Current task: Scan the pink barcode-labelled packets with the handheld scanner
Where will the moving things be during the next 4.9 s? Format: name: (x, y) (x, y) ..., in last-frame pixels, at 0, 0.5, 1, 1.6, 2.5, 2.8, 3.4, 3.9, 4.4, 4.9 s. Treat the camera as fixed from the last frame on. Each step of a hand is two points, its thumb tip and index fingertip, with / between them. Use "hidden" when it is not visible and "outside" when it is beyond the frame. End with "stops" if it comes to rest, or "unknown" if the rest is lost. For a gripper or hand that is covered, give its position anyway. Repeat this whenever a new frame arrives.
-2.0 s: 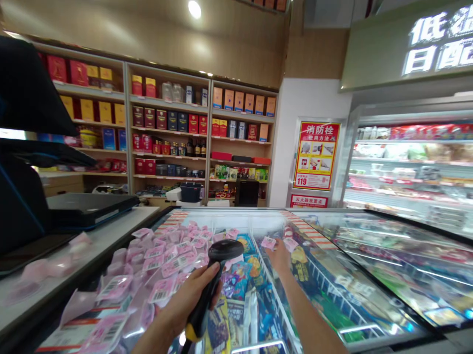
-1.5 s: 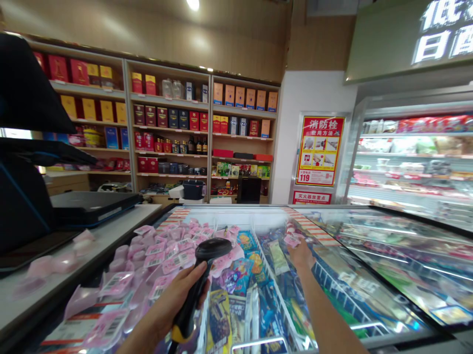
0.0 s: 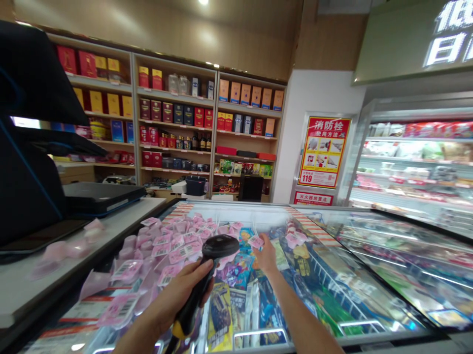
black and yellow handheld barcode scanner: (206, 271) (214, 273) (211, 266) (190, 271) (201, 274) (210, 273) (207, 266) (198, 266) (187, 272) (197, 271)
pink barcode-labelled packet: (256, 242) (256, 239) (284, 239) (289, 241) (289, 241) (289, 241) hidden hidden hidden hidden
pink barcode-labelled packet: hidden hidden hidden hidden (245, 245) (249, 240) (282, 240) (286, 240) (286, 245) (286, 245)
left hand: (213, 261)/(214, 280) (223, 263)/(219, 277) (219, 257)/(219, 273) (199, 260)/(199, 278) (208, 263)/(207, 277) (217, 263)/(215, 278) (214, 254)/(215, 270) (206, 255)/(206, 272) (195, 260)/(194, 278) (204, 259)/(203, 275)
right hand: (257, 247)/(258, 235) (258, 245)/(260, 229) (284, 243)/(289, 235) (254, 247)/(254, 236) (248, 253)/(247, 237) (251, 249)/(252, 232) (282, 245)/(288, 236) (282, 241)/(286, 233) (230, 247)/(235, 242) (238, 249)/(244, 244)

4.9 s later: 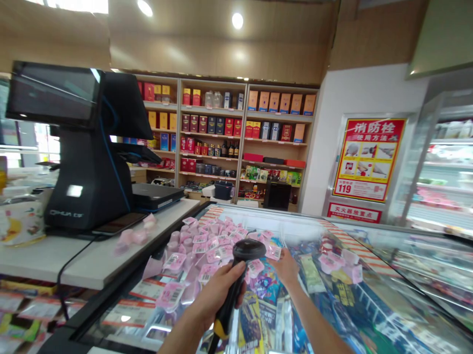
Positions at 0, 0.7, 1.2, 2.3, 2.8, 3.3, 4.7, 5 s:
black and yellow handheld barcode scanner: (238, 272) (240, 271) (233, 271) (229, 284) (242, 279) (257, 281) (221, 273) (223, 274)
pink barcode-labelled packet: (273, 252) (300, 255) (324, 257) hidden hidden hidden hidden hidden
left hand: (245, 262)/(244, 277) (249, 263)/(248, 277) (241, 263)/(240, 278) (234, 275)/(233, 288) (251, 271)/(249, 285) (264, 269)/(261, 286) (231, 264)/(229, 276) (233, 265)/(230, 278)
right hand: (271, 258)/(276, 253) (298, 260)/(303, 260) (321, 263)/(330, 263) (279, 265)/(283, 266) (285, 262)/(288, 261) (291, 260)/(291, 255) (261, 262)/(265, 247) (253, 256)/(257, 245)

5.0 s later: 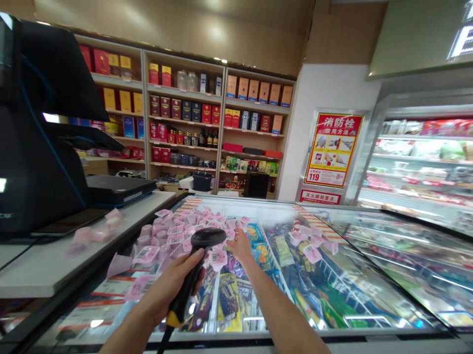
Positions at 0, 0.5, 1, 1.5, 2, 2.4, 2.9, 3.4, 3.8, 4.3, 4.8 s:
black and yellow handheld barcode scanner: (196, 260) (203, 261) (222, 260) (206, 257) (203, 257) (205, 256) (201, 254) (213, 260) (216, 262) (215, 262) (211, 256)
pink barcode-labelled packet: (231, 234) (238, 231) (255, 233) (292, 236) (294, 235) hidden hidden hidden hidden hidden hidden
pink barcode-labelled packet: hidden hidden hidden hidden hidden hidden (240, 227) (253, 228) (256, 231) (273, 233) hidden
left hand: (206, 250)/(204, 263) (212, 252)/(209, 268) (231, 249)/(230, 264) (217, 248)/(216, 262) (213, 248)/(211, 262) (215, 248)/(214, 261) (212, 246)/(210, 261) (222, 252)/(220, 266) (225, 257)/(220, 271) (224, 251)/(221, 266) (219, 247)/(218, 262)
right hand: (230, 241)/(234, 231) (236, 240)/(242, 224) (256, 239)/(263, 224) (288, 238)/(294, 230) (292, 240)/(296, 233) (261, 234)/(261, 225) (241, 236)/(237, 226) (255, 235)/(258, 219) (259, 237)/(262, 221) (274, 235)/(274, 229) (280, 233)/(280, 226)

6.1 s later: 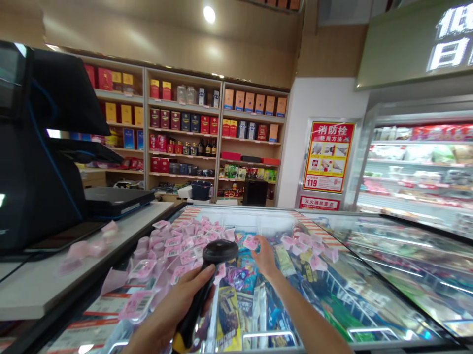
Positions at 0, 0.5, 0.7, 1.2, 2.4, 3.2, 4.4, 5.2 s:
black and yellow handheld barcode scanner: (207, 275) (200, 277) (194, 279) (180, 289) (199, 288) (192, 284) (190, 288) (202, 283)
pink barcode-labelled packet: (251, 242) (274, 246) (278, 245) (280, 245) (280, 245) hidden hidden hidden
pink barcode-labelled packet: hidden (216, 272) (216, 272) (216, 272) (251, 248) (284, 248) hidden hidden
pink barcode-labelled packet: hidden hidden hidden hidden hidden hidden (246, 246) (259, 246)
left hand: (216, 264)/(214, 280) (211, 264)/(208, 283) (205, 265)/(203, 284) (191, 276)/(191, 294) (208, 277)/(208, 297) (202, 272)/(201, 286) (201, 276)/(200, 294) (211, 275)/(212, 288)
right hand: (256, 249)/(253, 239) (276, 250)/(275, 246) (281, 250)/(281, 246) (243, 255)/(244, 247) (253, 252)/(256, 239) (283, 250)/(285, 243) (249, 250)/(250, 237) (262, 251)/(261, 240)

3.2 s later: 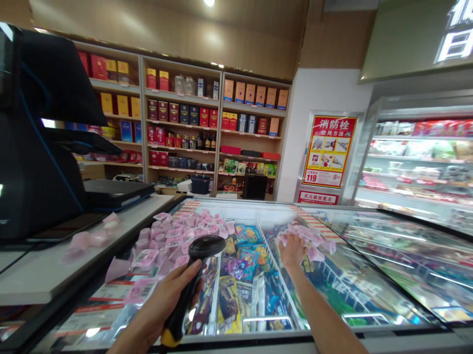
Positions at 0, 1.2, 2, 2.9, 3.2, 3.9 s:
black and yellow handheld barcode scanner: (194, 272) (192, 276) (203, 271) (188, 265) (185, 262) (196, 268)
pink barcode-labelled packet: hidden (246, 237) (259, 238) (275, 237) stops
pink barcode-labelled packet: hidden hidden hidden (230, 227) (229, 227) (237, 234)
left hand: (203, 261)/(202, 274) (202, 264)/(202, 281) (212, 264)/(213, 276) (198, 257)/(196, 271) (195, 256)/(194, 270) (205, 259)/(204, 275)
right hand: (282, 241)/(284, 235) (248, 242)/(250, 229) (261, 243)/(261, 232) (235, 229)/(238, 219) (229, 227)/(231, 223) (241, 240)/(241, 233)

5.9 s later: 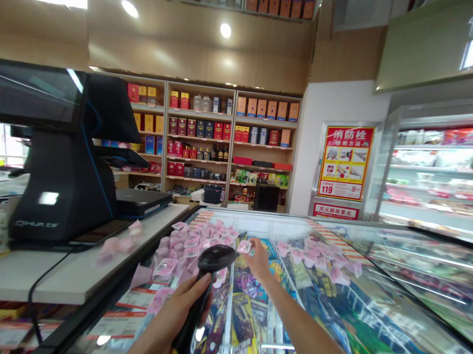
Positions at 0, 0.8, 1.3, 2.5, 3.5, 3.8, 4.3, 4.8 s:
black and yellow handheld barcode scanner: (202, 283) (216, 280) (194, 284) (203, 309) (190, 285) (186, 288) (181, 291) (208, 288)
pink barcode-labelled packet: hidden hidden hidden (262, 253) (282, 252) stops
pink barcode-labelled packet: hidden hidden hidden hidden hidden hidden (224, 253) (250, 255)
left hand: (213, 275)/(212, 292) (226, 271)/(224, 288) (204, 274)/(202, 292) (215, 300)/(212, 319) (201, 274)/(200, 291) (197, 277)/(197, 297) (194, 280)/(193, 298) (219, 278)/(218, 296)
right hand: (247, 251)/(248, 243) (274, 253)/(274, 252) (264, 255)/(265, 246) (261, 257)/(264, 246) (277, 256)/(278, 246) (229, 261)/(230, 245) (229, 262)/(225, 248) (254, 263)/(253, 248)

